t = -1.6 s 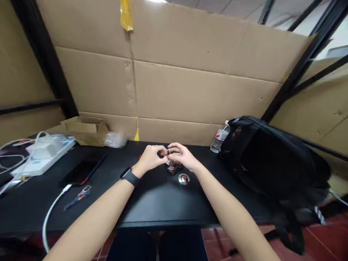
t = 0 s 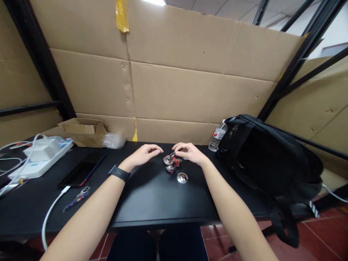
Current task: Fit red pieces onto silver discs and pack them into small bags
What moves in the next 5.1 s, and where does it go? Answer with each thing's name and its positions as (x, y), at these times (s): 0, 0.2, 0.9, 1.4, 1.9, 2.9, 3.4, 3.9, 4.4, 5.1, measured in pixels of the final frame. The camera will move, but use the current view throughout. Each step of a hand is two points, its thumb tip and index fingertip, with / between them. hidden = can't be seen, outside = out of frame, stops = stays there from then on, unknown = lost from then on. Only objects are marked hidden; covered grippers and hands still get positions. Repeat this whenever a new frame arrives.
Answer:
silver disc: (172, 156) (171, 158) (169, 160) (188, 154) hidden hidden hidden hidden hidden hidden
silver disc: hidden hidden hidden (169, 159) (169, 159) (168, 156) (186, 155) hidden hidden hidden
small red piece: hidden hidden (163, 157) (145, 157) hidden hidden hidden hidden hidden hidden
left hand: (160, 151)/(163, 153) (171, 158)/(172, 159) (161, 156)/(160, 152) (143, 160)/(144, 158) (144, 159)/(146, 156) (165, 158)/(166, 157) (141, 160)/(142, 160) (145, 155)/(146, 157) (155, 157)/(156, 159) (168, 157)/(168, 159)
right hand: (175, 153)/(175, 154) (174, 156)/(173, 156) (173, 157)/(172, 156) (188, 150)/(189, 151) (178, 155)/(178, 152) (165, 157)/(167, 154) (186, 157)/(186, 153) (176, 160)/(172, 158) (174, 159)/(170, 158) (170, 153)/(168, 153)

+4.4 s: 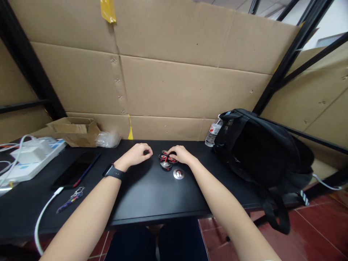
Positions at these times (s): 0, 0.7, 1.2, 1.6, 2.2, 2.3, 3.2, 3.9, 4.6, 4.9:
silver disc: (166, 154) (163, 154) (172, 144) (183, 151) hidden hidden hidden hidden hidden hidden
silver disc: (173, 159) (173, 159) (173, 159) (173, 159) (172, 158) (172, 158) (166, 163) (182, 152) hidden hidden
small red piece: hidden hidden (150, 152) (142, 155) hidden hidden hidden hidden hidden hidden
small red piece: hidden hidden hidden hidden hidden hidden (159, 159) (143, 155) hidden hidden
left hand: (151, 155)/(152, 156) (164, 154)/(164, 156) (145, 155)/(146, 155) (138, 158)/(140, 159) (145, 155)/(145, 156) (148, 153)/(148, 155) (157, 157)/(155, 159) (142, 159)/(141, 159) (146, 155)/(145, 157) (155, 152)/(157, 153)
right hand: (171, 156)/(166, 155) (165, 150)/(164, 150) (175, 142)/(173, 141) (186, 150)/(186, 149) (175, 159)/(172, 158) (173, 155)/(171, 155) (171, 161)/(168, 159) (184, 155)/(183, 147) (162, 160)/(162, 161) (162, 151)/(161, 151)

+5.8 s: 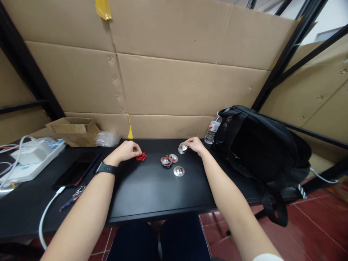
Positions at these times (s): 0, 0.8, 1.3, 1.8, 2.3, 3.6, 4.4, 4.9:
silver disc: (165, 160) (166, 161) (166, 150) (162, 147) (170, 144) (181, 149) hidden hidden
silver disc: (173, 158) (173, 158) (173, 158) (173, 158) (173, 158) (173, 158) (174, 156) (165, 141)
small red piece: hidden hidden hidden (163, 147) (159, 144) (141, 155) hidden hidden
left hand: (141, 153)/(140, 155) (163, 159)/(169, 159) (161, 150)/(169, 149) (164, 148)/(165, 145) (157, 143)/(157, 145) (141, 159)/(141, 156) (140, 153)/(145, 152) (161, 151)/(162, 147)
right hand: (184, 143)/(184, 144) (179, 146)/(177, 144) (163, 155)/(164, 153) (164, 143)/(163, 153) (171, 143)/(171, 151) (182, 152)/(182, 149) (175, 165)/(170, 157) (165, 145)/(172, 140)

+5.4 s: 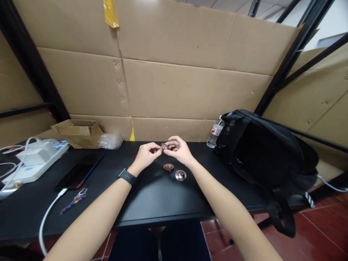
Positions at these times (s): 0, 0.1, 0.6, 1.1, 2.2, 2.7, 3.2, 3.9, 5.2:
silver disc: (181, 175) (181, 175) (181, 175) (181, 175) (181, 175) (181, 175) (181, 175) (169, 159) (170, 145)
silver disc: (166, 146) (168, 145) (184, 150) (183, 152) hidden hidden hidden hidden hidden
silver disc: (169, 167) (169, 167) (169, 167) (169, 167) (174, 148) (184, 152) (183, 153) hidden hidden
small red piece: (164, 148) (162, 148) (141, 155) hidden hidden hidden hidden hidden hidden
small red piece: (170, 169) (170, 169) (170, 169) (170, 169) (164, 150) (145, 157) hidden hidden hidden
small red piece: hidden hidden (182, 175) (182, 175) (182, 175) (182, 175) (182, 175) hidden (163, 147)
left hand: (161, 150)/(162, 152) (160, 150)/(160, 151) (139, 156)/(138, 159) (161, 159)/(164, 158) (161, 149)/(162, 152) (143, 156)/(144, 158) (172, 173)/(176, 167) (169, 158)/(169, 160) (159, 149)/(160, 150)
right hand: (165, 152)/(169, 142) (167, 150)/(171, 140) (184, 154)/(182, 146) (184, 157)/(183, 152) (172, 156)/(170, 146) (183, 157)/(185, 151) (183, 154)/(182, 147) (168, 165)/(167, 161) (168, 148)/(171, 142)

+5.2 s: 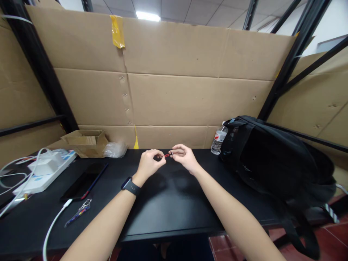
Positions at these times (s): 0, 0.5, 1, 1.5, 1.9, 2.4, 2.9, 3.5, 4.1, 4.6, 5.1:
silver disc: (173, 153) (187, 158) stops
small red piece: (166, 155) (146, 165) hidden hidden hidden hidden hidden hidden hidden hidden hidden
left hand: (162, 158)/(163, 158) (144, 165)/(145, 165) (149, 174)/(149, 159) (148, 173)/(150, 162) (150, 174)/(154, 164) (145, 155)/(146, 153) (145, 158)/(146, 153) (141, 170)/(140, 161) (147, 181)/(144, 160) (150, 163)/(150, 162) (146, 169)/(147, 171)
right hand: (172, 156)/(174, 149) (187, 161)/(186, 157) (188, 164)/(186, 159) (188, 166)/(185, 159) (188, 166)/(185, 159) (186, 162)/(187, 153) (185, 167)/(190, 154) (185, 169)/(192, 157) (185, 169)/(192, 156) (188, 161)/(188, 153) (186, 163)/(185, 158)

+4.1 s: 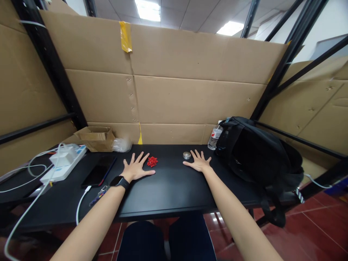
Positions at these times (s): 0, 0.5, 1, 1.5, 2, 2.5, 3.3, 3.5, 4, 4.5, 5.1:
silver disc: (186, 154) (186, 154) (187, 154) (187, 154) (185, 151) (170, 157) (171, 158) (170, 158) (170, 165) (176, 173) (176, 173)
small red piece: hidden hidden hidden hidden (163, 156) (167, 157) (169, 157) (168, 157) (173, 164) (177, 170) (177, 170)
left hand: (152, 172)/(149, 155) (154, 156)/(155, 156) (151, 162)/(152, 163) (154, 156)/(154, 158) (163, 157)/(160, 160) (167, 156)/(168, 159) (167, 158)/(168, 158) (167, 158)/(168, 158) (172, 166)/(173, 162) (151, 158)/(152, 158) (154, 157)/(154, 159)
right hand: (185, 162)/(191, 151) (187, 155)/(187, 148) (186, 157)/(185, 152) (186, 157)/(185, 153) (185, 155)/(183, 150) (170, 163)/(170, 151) (168, 162)/(172, 158) (171, 157)/(171, 160) (173, 160)/(173, 162) (180, 159)/(181, 158) (187, 158)/(186, 153)

